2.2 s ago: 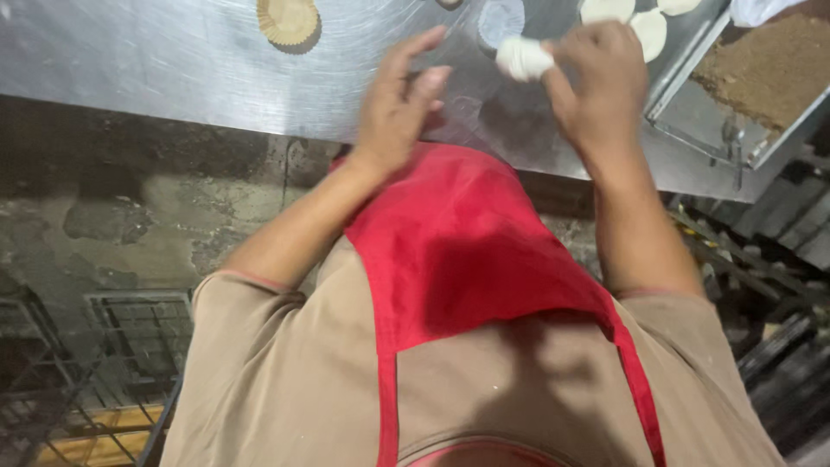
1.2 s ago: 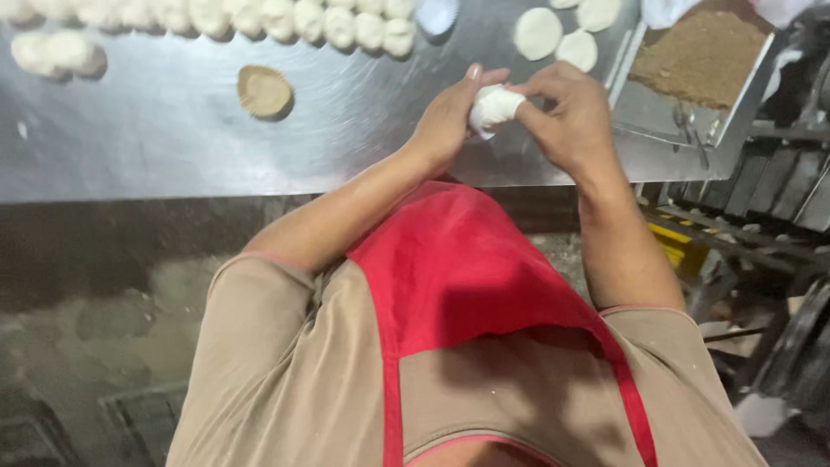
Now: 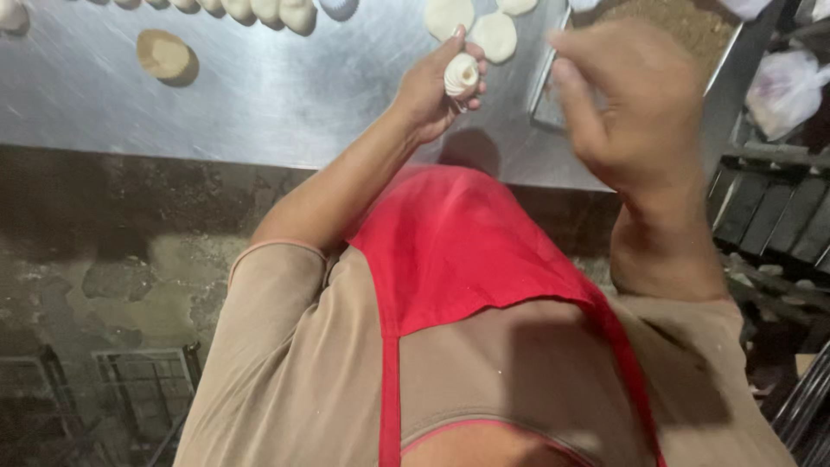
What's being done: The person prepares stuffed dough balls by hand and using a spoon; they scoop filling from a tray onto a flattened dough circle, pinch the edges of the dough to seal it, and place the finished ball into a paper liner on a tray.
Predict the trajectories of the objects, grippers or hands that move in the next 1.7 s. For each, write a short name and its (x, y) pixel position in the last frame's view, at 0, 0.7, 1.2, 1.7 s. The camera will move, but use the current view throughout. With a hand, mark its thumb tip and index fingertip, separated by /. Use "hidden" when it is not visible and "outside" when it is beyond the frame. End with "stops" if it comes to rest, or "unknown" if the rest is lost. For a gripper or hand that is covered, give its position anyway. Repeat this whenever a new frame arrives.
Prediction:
left hand: (454, 34)/(477, 57) (406, 100)/(403, 66) (407, 95)/(404, 60) (472, 62)/(473, 36)

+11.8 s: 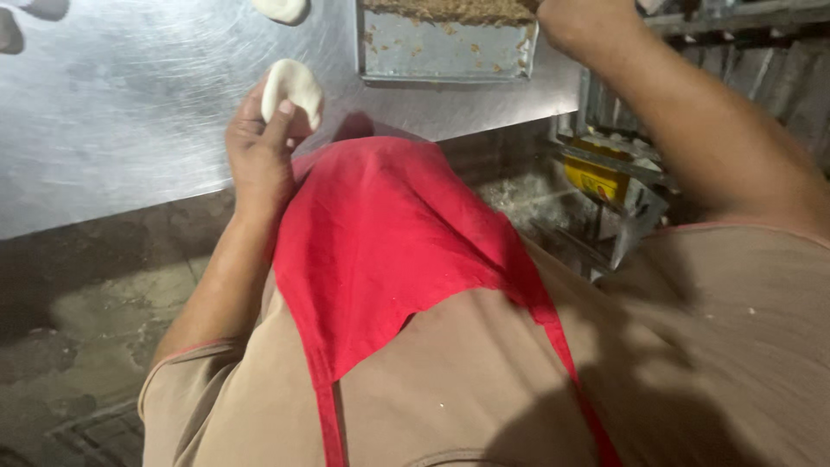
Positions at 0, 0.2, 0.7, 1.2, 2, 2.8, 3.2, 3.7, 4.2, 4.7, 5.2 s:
white dough wrapper: (293, 93) (287, 98) (275, 86) (253, 80) (239, 75) (245, 46) outside (410, 5) (382, 13) (362, 32) (265, 93)
metal spoon: hidden hidden (450, 9) hidden hidden outside outside (510, 10) (533, 48) outside (567, 26)
left hand: (291, 103)/(283, 68) (288, 105)/(279, 71) (274, 95)/(264, 59) (249, 85)/(256, 55) (235, 81)/(243, 50) (234, 36)/(245, 24) outside (418, 13)/outside (394, 25)/outside (360, 38)/outside (258, 103)/(260, 46)
right hand: (588, 9)/(575, 1) (582, 13)/(569, 5) (482, 41)/(471, 18) (449, 22)/(444, 17) (446, 30)/(446, 26) (427, 15)/outside (456, 27)/(449, 5) (484, 41)/(471, 27) (513, 69)/(512, 55) (509, 37)/(527, 4) (321, 121)/(287, 62)

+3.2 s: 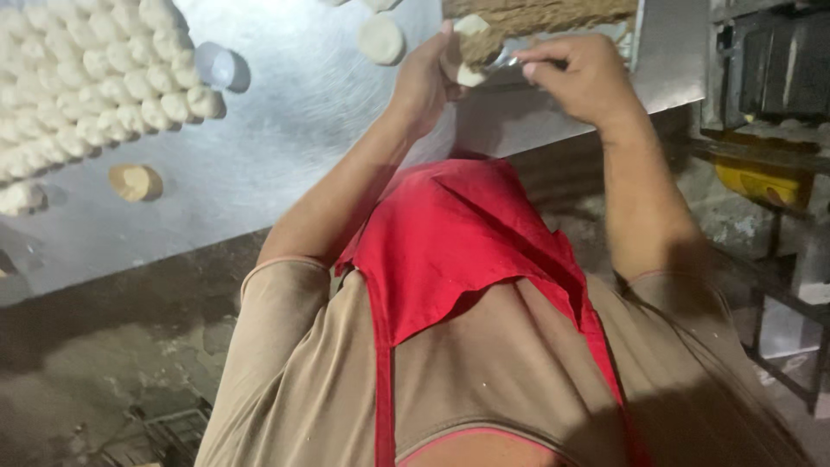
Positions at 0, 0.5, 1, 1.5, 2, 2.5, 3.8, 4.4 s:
white dough wrapper: (469, 49) (488, 59) (460, 75) (441, 97) (365, 162) (315, 171) (266, 158) (264, 159)
metal spoon: (503, 60) (544, 75) (608, 75) (635, 25) (436, 126) stops
left hand: (444, 29)/(470, 37) (495, 65)/(490, 38) (470, 83)/(460, 46) (439, 103)/(430, 65) (360, 171)/(362, 128) (307, 179)/(304, 138) (272, 167)/(199, 143) (271, 160)/(198, 142)
right hand: (531, 70)/(523, 52) (555, 82)/(542, 72) (606, 89)/(604, 75) (588, 68)/(604, 35) (407, 177)/(378, 139) (351, 170)/(334, 154) (297, 145)/(270, 140) (292, 146)/(268, 143)

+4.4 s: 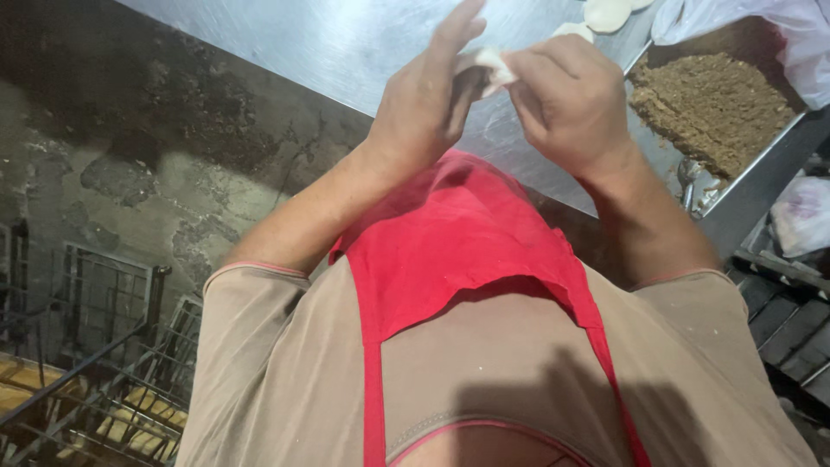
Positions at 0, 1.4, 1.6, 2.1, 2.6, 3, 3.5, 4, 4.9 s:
white dough wrapper: (485, 71) (483, 67) (473, 90) (478, 88) (464, 67) (453, 75) (461, 78) (466, 79) (469, 87)
left hand: (473, 75)/(467, 5) (471, 72)/(469, 28) (466, 82)/(455, 20) (475, 72)/(473, 22) (438, 55)/(444, 42) (428, 46)/(436, 51) (457, 31)/(454, 49) (468, 55)/(458, 49) (477, 78)/(466, 48)
right hand: (514, 81)/(509, 63) (501, 81)/(504, 61) (494, 94)/(502, 82) (495, 96)/(502, 81) (479, 70)/(482, 65) (461, 78)/(462, 60) (474, 86)/(484, 72) (483, 89)/(489, 75) (489, 97)/(487, 81)

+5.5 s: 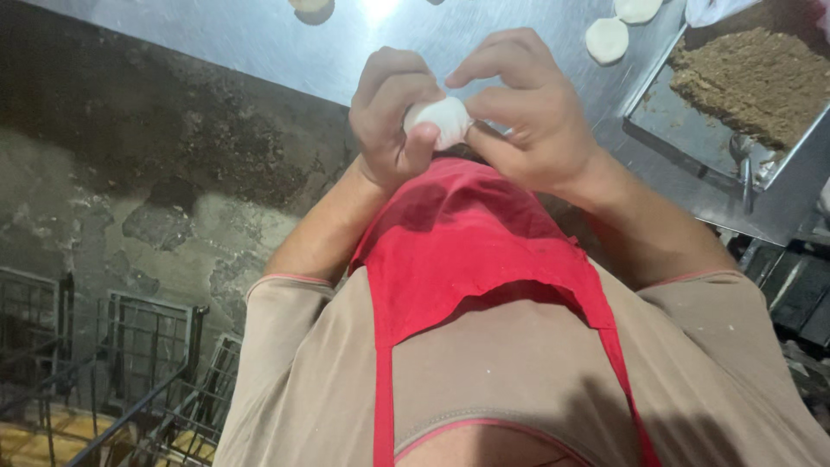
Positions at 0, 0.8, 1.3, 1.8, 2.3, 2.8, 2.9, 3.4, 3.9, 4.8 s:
white dough wrapper: (438, 122) (440, 110) (444, 118) (463, 123) (454, 127) (464, 124) (441, 121) (465, 63) (478, 33) (509, 118)
white paper liner: hidden hidden hidden hidden hidden hidden hidden hidden (470, 38) (495, 111)
left hand: (440, 120)/(435, 84) (448, 146)/(427, 68) (462, 110)/(436, 93) (478, 172)/(454, 98) (469, 95)/(446, 100) (495, 179)/(453, 113) (456, 128)/(427, 113) (356, 105)/(352, 87) (342, 114)/(345, 108) (501, 64)/(514, 70)
right hand: (466, 128)/(466, 113) (460, 116)/(462, 104) (464, 113)/(466, 89) (472, 128)/(473, 97) (481, 119)/(479, 95) (469, 128)/(459, 100) (447, 123)/(442, 99) unknown

